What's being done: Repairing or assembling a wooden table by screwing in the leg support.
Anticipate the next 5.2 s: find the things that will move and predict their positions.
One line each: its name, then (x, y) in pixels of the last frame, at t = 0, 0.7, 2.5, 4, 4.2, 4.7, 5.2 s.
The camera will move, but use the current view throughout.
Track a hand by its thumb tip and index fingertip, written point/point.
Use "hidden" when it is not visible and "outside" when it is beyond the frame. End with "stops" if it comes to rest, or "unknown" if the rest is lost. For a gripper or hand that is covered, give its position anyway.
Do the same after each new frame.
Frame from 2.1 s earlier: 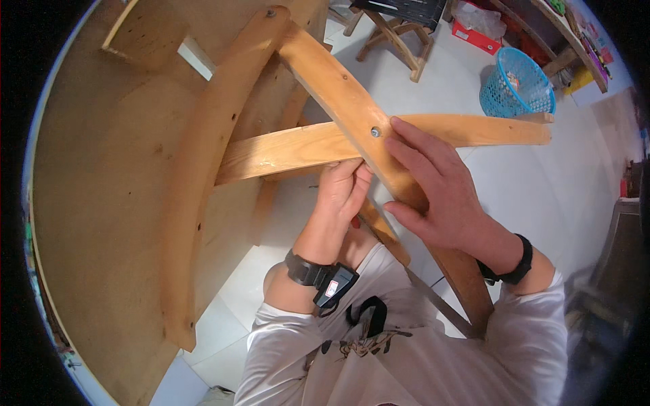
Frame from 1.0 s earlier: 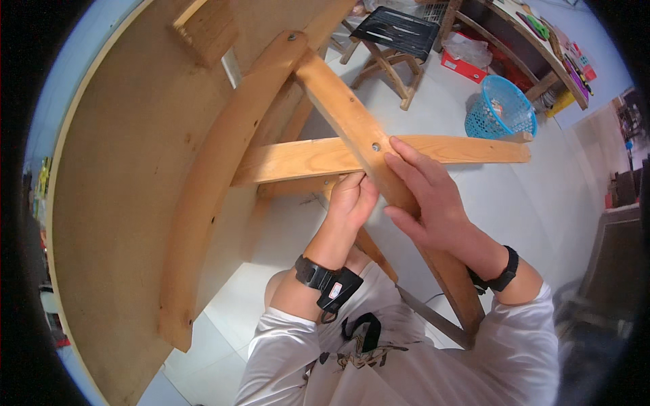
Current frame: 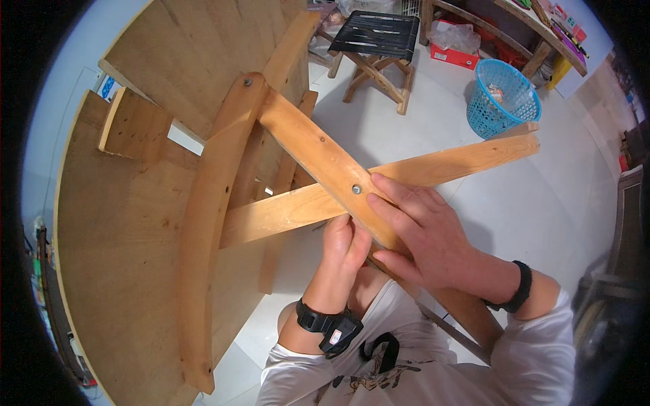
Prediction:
wooden folding table: (205, 223) (210, 221) (231, 199) (209, 231) stops

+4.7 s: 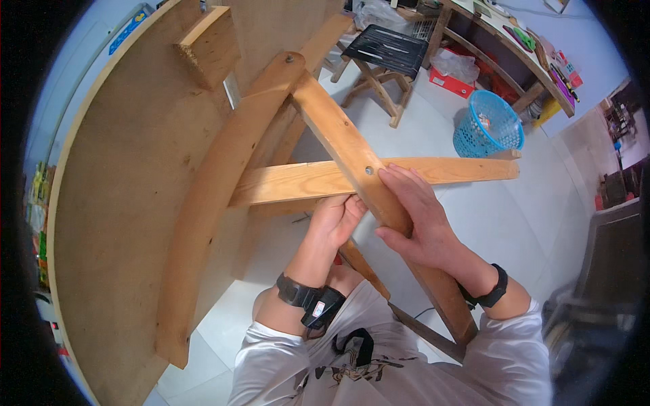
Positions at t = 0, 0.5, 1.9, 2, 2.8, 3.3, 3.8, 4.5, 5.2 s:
left hand: (351, 177)/(359, 169) (352, 177)/(356, 168) (354, 182)/(352, 172) (353, 183)/(351, 172) (353, 178)/(351, 166) (349, 177)/(348, 168) (351, 181)/(350, 170) (350, 184)/(353, 170) (339, 188)/(345, 178)

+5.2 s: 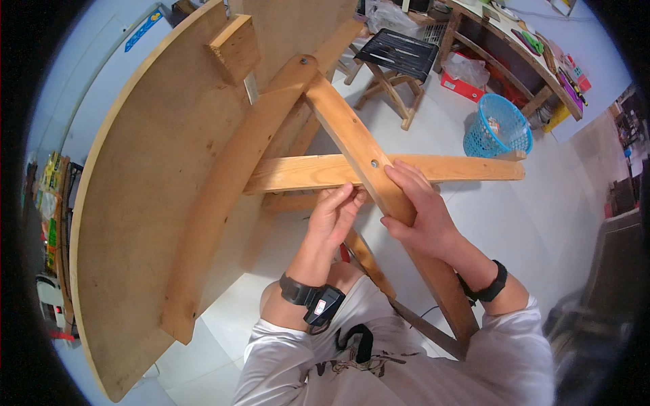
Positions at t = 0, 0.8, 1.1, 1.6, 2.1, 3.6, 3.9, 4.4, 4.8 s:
left hand: (347, 184)/(352, 175) (348, 183)/(358, 179) (344, 183)/(356, 174) (346, 186)/(356, 170) (362, 181)/(364, 167) (361, 180)/(361, 168) (362, 183)/(364, 169) (358, 184)/(356, 171) (355, 184)/(354, 172)

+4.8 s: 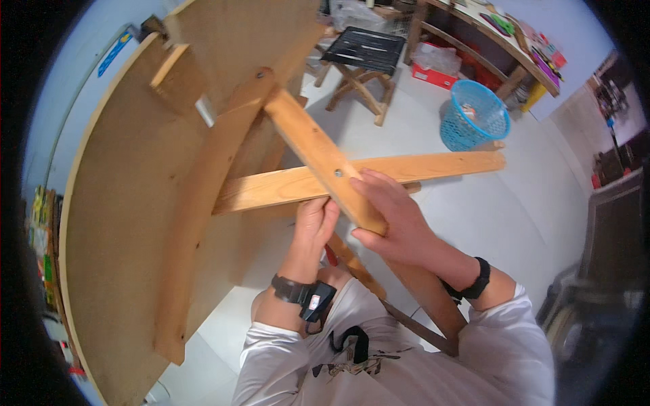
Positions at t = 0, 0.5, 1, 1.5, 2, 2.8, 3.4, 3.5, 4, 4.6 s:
wooden folding table: (205, 193) (200, 191) (208, 196) (210, 195) (210, 196) (208, 198) (196, 183) (199, 181) (205, 175) (208, 175)
left hand: (329, 189)/(327, 177) (328, 186)/(332, 174) (330, 185)/(328, 172) (335, 185)/(334, 170) (340, 183)/(344, 171) (335, 182)/(332, 170) (334, 180)/(327, 166) (330, 175)/(325, 163) (330, 165)/(334, 153) (333, 168)/(333, 160)
right hand: (362, 232)/(356, 182) (361, 231)/(359, 181) (362, 232)/(358, 180) (363, 233)/(358, 181) (364, 230)/(359, 181) (364, 227)/(358, 183) (359, 226)/(355, 183) (354, 224)/(352, 181) (353, 219)/(353, 178) (438, 282)/(443, 234)

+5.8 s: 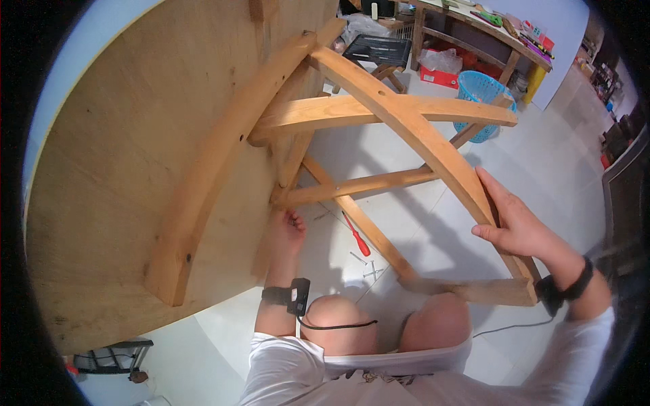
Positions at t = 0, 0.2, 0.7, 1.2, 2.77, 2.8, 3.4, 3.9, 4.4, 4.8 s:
wooden folding table: (244, 130) (242, 131) (242, 131) (248, 139) (243, 138) (246, 137) (236, 124) (163, 140) (238, 111) (284, 117)
left hand: (283, 208)/(288, 212) (275, 242)/(280, 248) (279, 241)/(282, 241) (273, 216)/(274, 223) (254, 226)/(256, 227) (253, 225)/(257, 224) (240, 217)/(245, 216) (186, 202)/(190, 202) (211, 198)/(217, 197) (258, 167)/(266, 167)

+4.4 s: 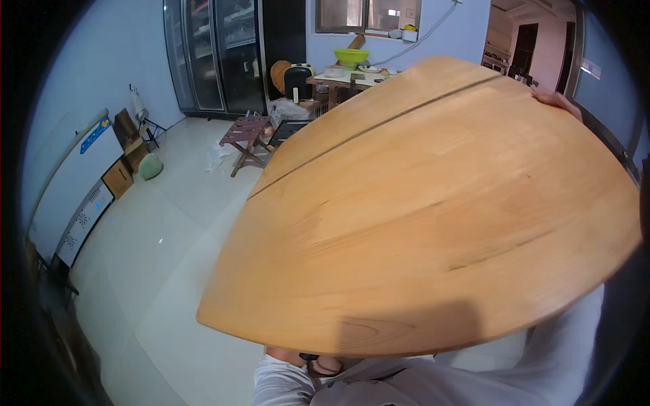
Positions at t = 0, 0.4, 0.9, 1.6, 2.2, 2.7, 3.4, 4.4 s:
wooden folding table: (416, 188) (432, 196) (412, 204) (405, 216) (403, 215) (417, 208) (451, 176) (452, 165)
left hand: (289, 274)/(294, 272) (349, 240)/(354, 240) (375, 222)/(379, 221) (392, 218)/(394, 219) (374, 217)/(376, 216) (229, 254)/(233, 249) (236, 286)/(241, 279) (242, 285)/(248, 280)
right hand: (542, 101)/(527, 96) (583, 164)/(572, 153) (538, 236)/(535, 229) (489, 292)/(491, 289) (466, 291)/(470, 288) (394, 238)/(404, 232) (386, 210)/(398, 197) (385, 198)/(404, 191)

